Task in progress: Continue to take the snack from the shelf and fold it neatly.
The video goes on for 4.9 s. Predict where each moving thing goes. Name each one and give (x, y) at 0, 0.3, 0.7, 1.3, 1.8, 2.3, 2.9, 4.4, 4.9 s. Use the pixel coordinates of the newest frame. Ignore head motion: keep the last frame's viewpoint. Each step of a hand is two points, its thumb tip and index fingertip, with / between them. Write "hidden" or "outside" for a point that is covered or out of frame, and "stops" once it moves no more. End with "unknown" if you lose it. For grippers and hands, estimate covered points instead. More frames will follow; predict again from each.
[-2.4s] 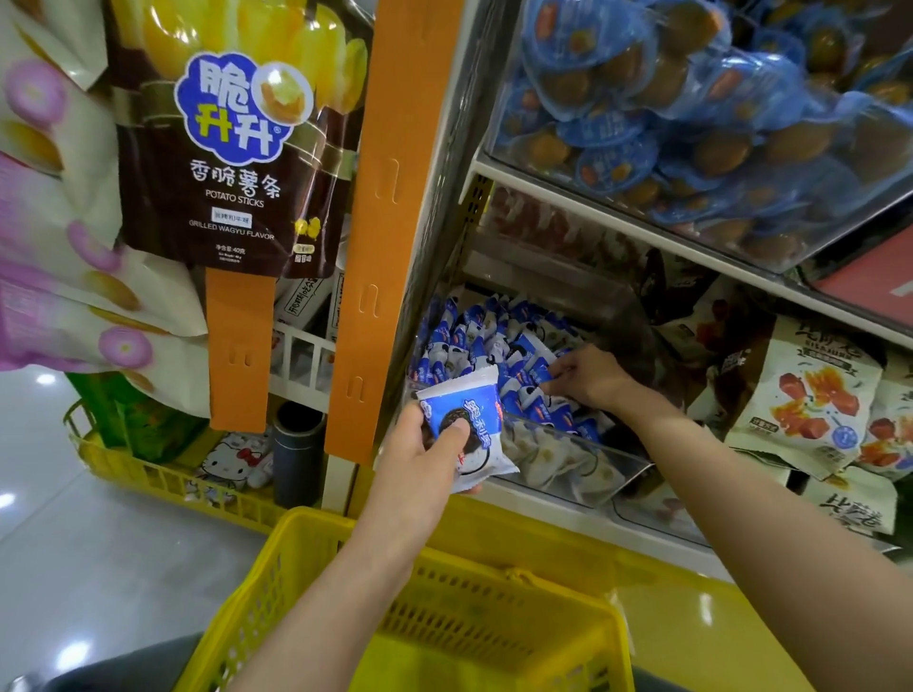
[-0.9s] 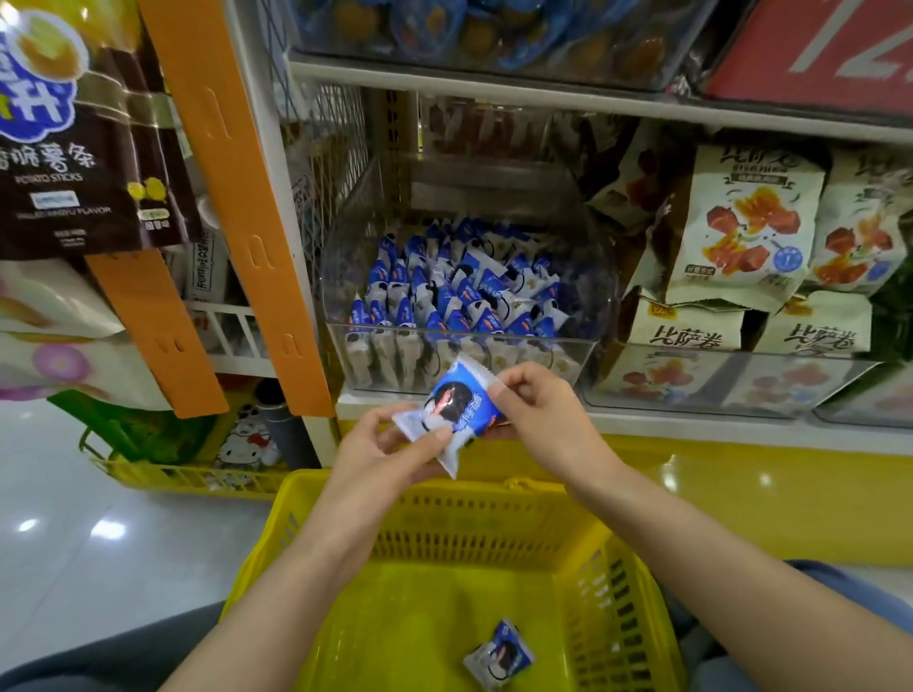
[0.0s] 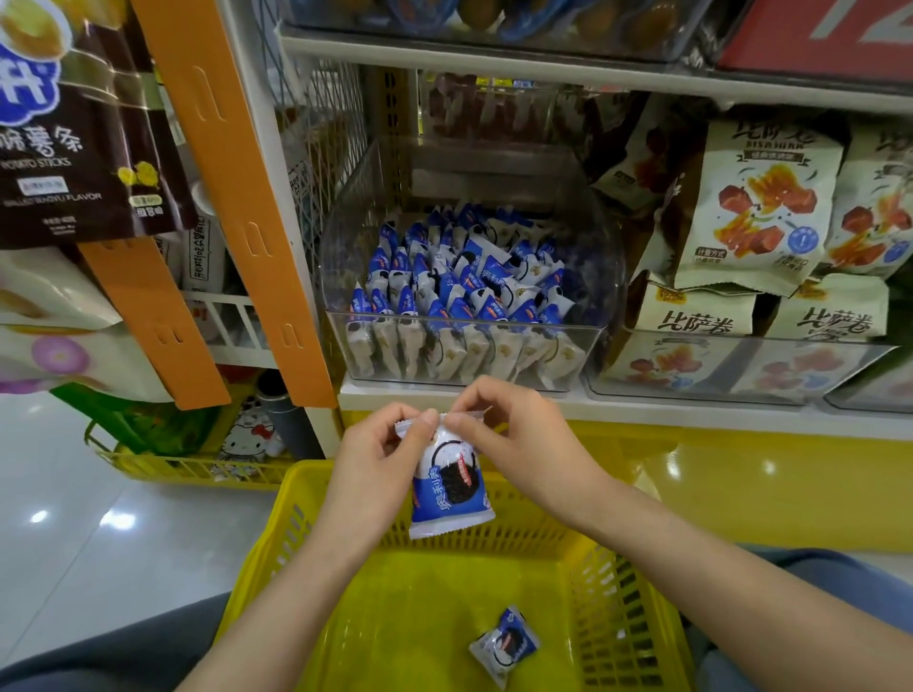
blue and white cookie packet: (448, 475) (454, 463) (429, 401) (452, 404) (456, 425) (451, 439) (461, 426) (368, 282) (378, 287)
left hand: (435, 408)/(445, 434) (438, 409)/(435, 416) (393, 381)/(443, 403) (431, 403)/(419, 379) (437, 427)/(440, 401) (423, 412)/(443, 437) (463, 425)/(481, 408) (367, 275)/(352, 255) (389, 287)/(369, 268)
right hand: (441, 412)/(447, 421) (446, 410)/(454, 412) (440, 425)/(445, 425) (455, 393)/(435, 391) (439, 422)/(454, 410) (423, 439)/(456, 401) (480, 371)/(479, 395) (536, 306)/(550, 269) (545, 255)/(532, 225)

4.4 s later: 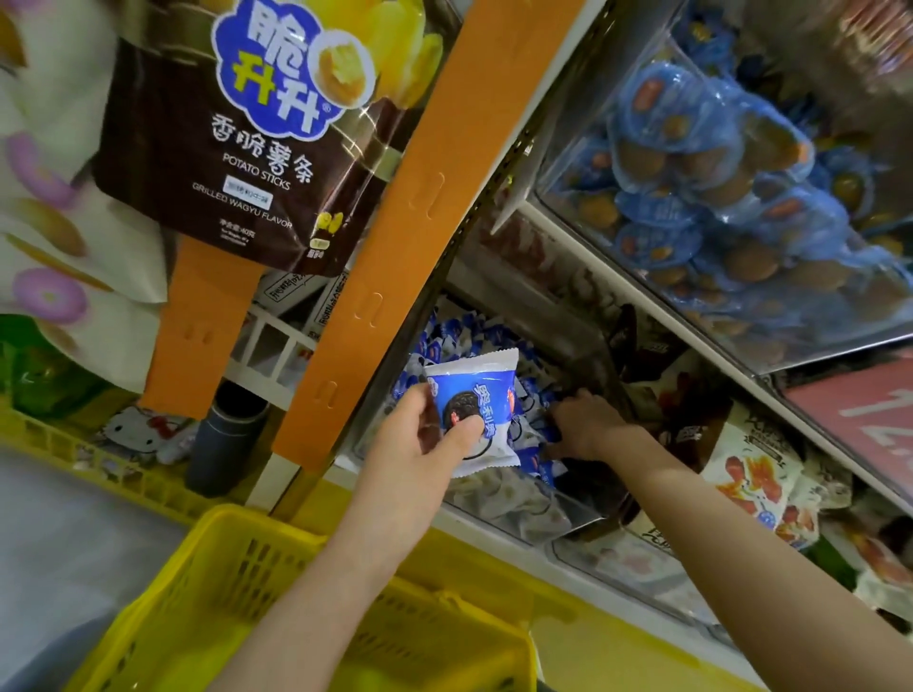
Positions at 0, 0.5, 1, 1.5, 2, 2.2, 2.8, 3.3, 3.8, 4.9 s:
blue and white cookie packet: (474, 414) (481, 423) (509, 444) (511, 496) (586, 382) (554, 389) (528, 402) hidden hidden hidden
blue and white cookie packet: hidden (558, 406) (558, 454) (501, 565) (448, 457) (457, 452) (453, 449) (471, 494) (462, 578) (446, 558)
left hand: (478, 408)/(468, 381) (489, 427)/(482, 404) (506, 457)/(521, 448) (533, 528)/(489, 437) (469, 453)/(434, 401) (479, 456)/(448, 397) (474, 449)/(439, 396) (486, 483)/(467, 444) (479, 539)/(460, 553) (423, 523)/(435, 525)
right hand: (533, 451)/(552, 421) (567, 418)/(564, 385) (542, 476)/(568, 431) (524, 506)/(513, 477) (588, 377)/(597, 370) (558, 384)/(570, 374) (518, 411)/(526, 419) (528, 405)/(506, 414) (474, 537)/(478, 552) (448, 594)/(446, 549)

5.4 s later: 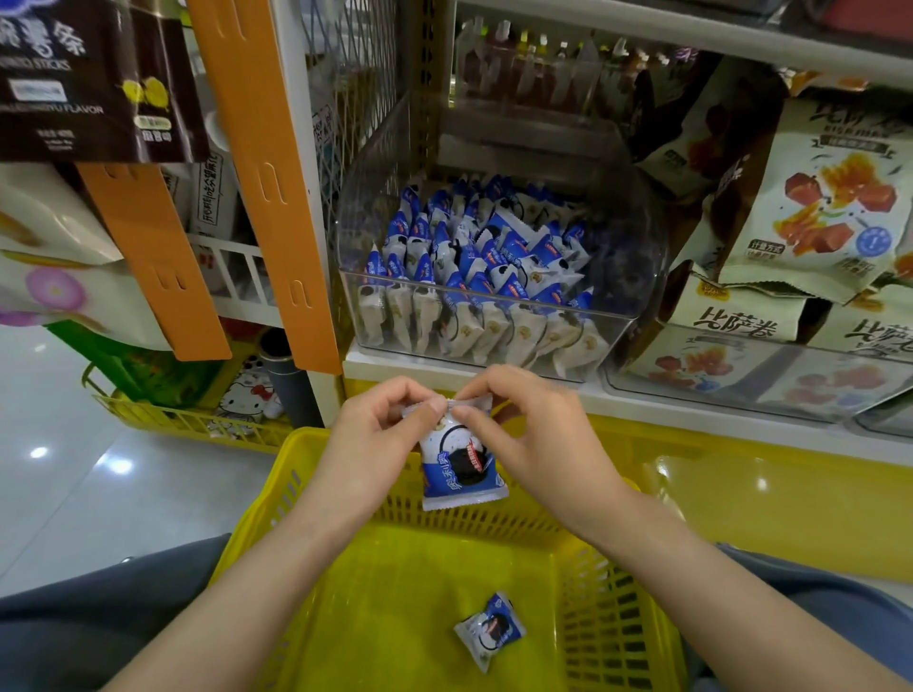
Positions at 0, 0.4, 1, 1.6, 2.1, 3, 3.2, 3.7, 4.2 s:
blue and white cookie packet: (459, 454) (453, 373) (459, 384) (463, 401) (454, 419) (450, 373) (462, 379) (581, 235) (575, 227)
left hand: (444, 398)/(453, 411) (404, 363)/(449, 386) (440, 378)/(431, 346) (437, 397)/(450, 375) (444, 391)/(436, 392) (452, 378)/(459, 347) (451, 377)/(455, 343) (454, 249)/(455, 212) (426, 284)/(425, 295)
right hand: (449, 405)/(448, 403) (481, 381)/(477, 375) (469, 382)/(458, 384) (442, 418)/(458, 384) (437, 435)/(441, 391) (462, 372)/(456, 372) (463, 376)/(466, 353) (576, 236)/(586, 218) (579, 241)/(585, 224)

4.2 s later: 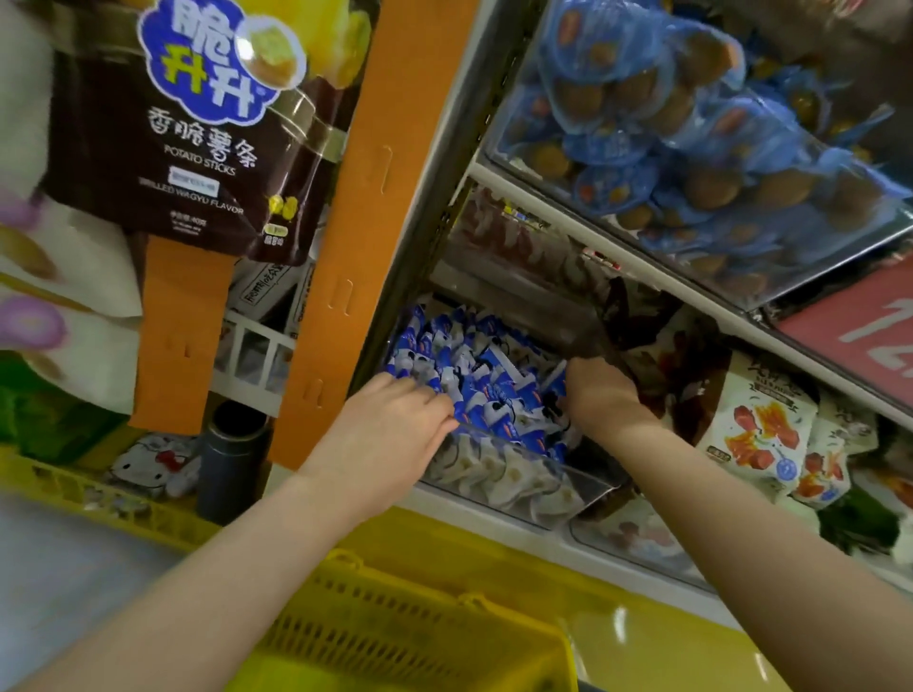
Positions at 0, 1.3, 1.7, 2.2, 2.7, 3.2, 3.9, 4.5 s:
blue and white cookie packet: hidden hidden hidden (423, 309) (482, 344) (482, 535) (495, 607) outside
left hand: (454, 418)/(444, 424) (427, 440)/(440, 415) (426, 443)/(440, 413) (432, 437)/(446, 407) (486, 393)/(479, 345) (475, 512)/(485, 468) (461, 522)/(476, 543) outside/(488, 686)
right hand: (565, 398)/(569, 384) (414, 316)/(412, 314) (418, 307)/(421, 317) (420, 306)/(419, 315) (504, 326)/(500, 325) (484, 483)/(482, 463) (498, 535)/(496, 553) (511, 646)/(522, 688)

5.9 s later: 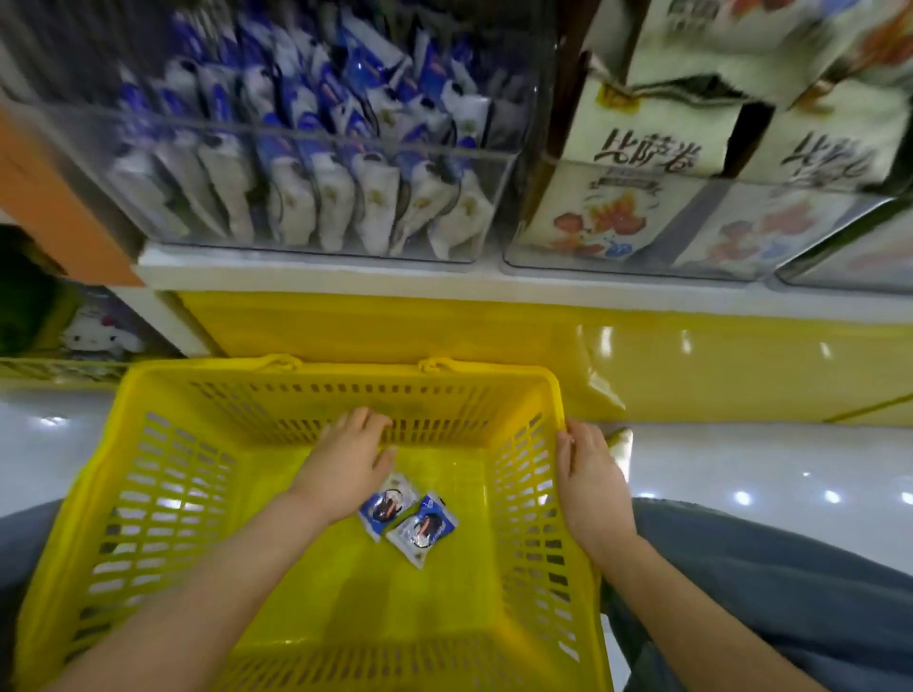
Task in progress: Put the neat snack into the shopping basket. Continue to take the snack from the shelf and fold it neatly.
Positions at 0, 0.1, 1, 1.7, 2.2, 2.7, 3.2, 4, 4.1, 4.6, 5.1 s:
blue and white cookie packet: hidden hidden (245, 17) outside (197, 24) (232, 326) (271, 375) (286, 322) (277, 334) (283, 377) (286, 286)
left hand: (397, 439)/(391, 413) (391, 399)/(391, 370) (148, 106)/(189, 153) (165, 130)/(189, 154) (12, 47)/(51, 33) (245, 297)/(238, 250) (224, 279)/(253, 314) (214, 284)/(221, 290) (240, 291)/(241, 300) (271, 306)/(284, 318) (238, 282)/(272, 313)
right hand: (559, 430)/(554, 428) (550, 419)/(553, 390) outside/(254, 4) outside outside (233, 271)/(224, 276) (235, 317)/(260, 300) (310, 387)/(338, 322) (275, 368)/(309, 284) (276, 316)/(281, 321) (307, 276)/(304, 271)

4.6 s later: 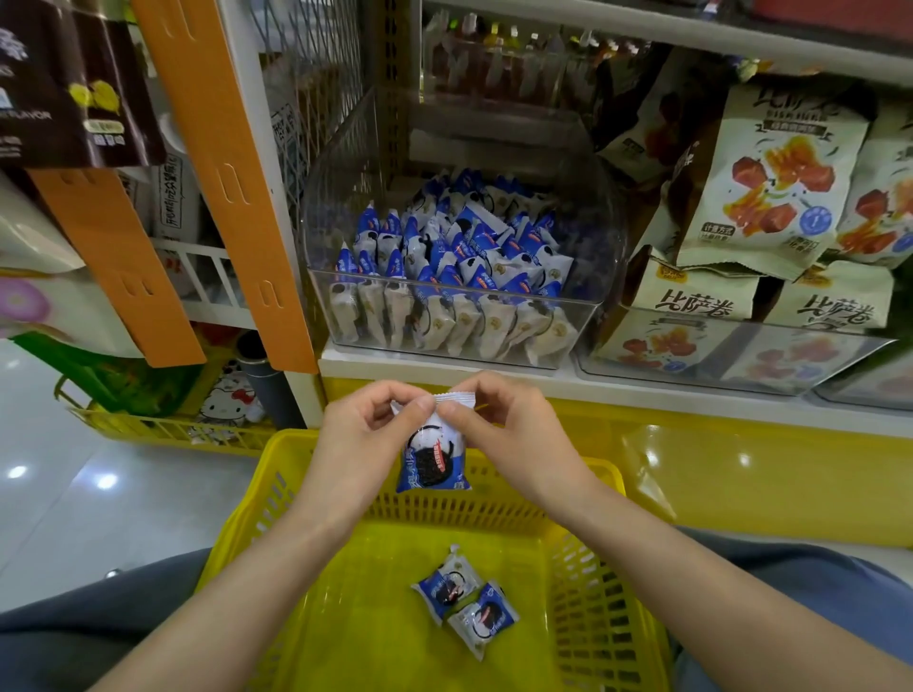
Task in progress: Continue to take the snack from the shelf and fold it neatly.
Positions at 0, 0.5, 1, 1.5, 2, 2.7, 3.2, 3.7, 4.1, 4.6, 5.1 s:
blue and white cookie packet: (434, 444) (442, 381) (440, 385) (458, 388) (439, 430) (437, 413) (400, 390) (349, 316) (283, 255) (296, 253) (289, 248)
blue and white cookie packet: hidden hidden hidden hidden hidden hidden hidden hidden (447, 190) (445, 189) (438, 149)
left hand: (431, 394)/(439, 402) (403, 375)/(423, 398) (420, 369)/(442, 355) (462, 406)/(450, 387) (428, 407)/(424, 407) (410, 382)/(438, 384) (374, 351)/(398, 346) (356, 321)/(354, 300) (292, 255)/(284, 237) (306, 254)/(294, 238) (295, 247)/(296, 234)
right hand: (434, 401)/(433, 404) (463, 375)/(464, 372) (461, 377)/(446, 365) (453, 372)/(458, 378) (423, 424)/(444, 403) (413, 415)/(442, 360) (409, 383)/(406, 368) (392, 289)/(382, 267) (432, 201)/(451, 221) (436, 213)/(450, 219) (451, 134)/(459, 132)

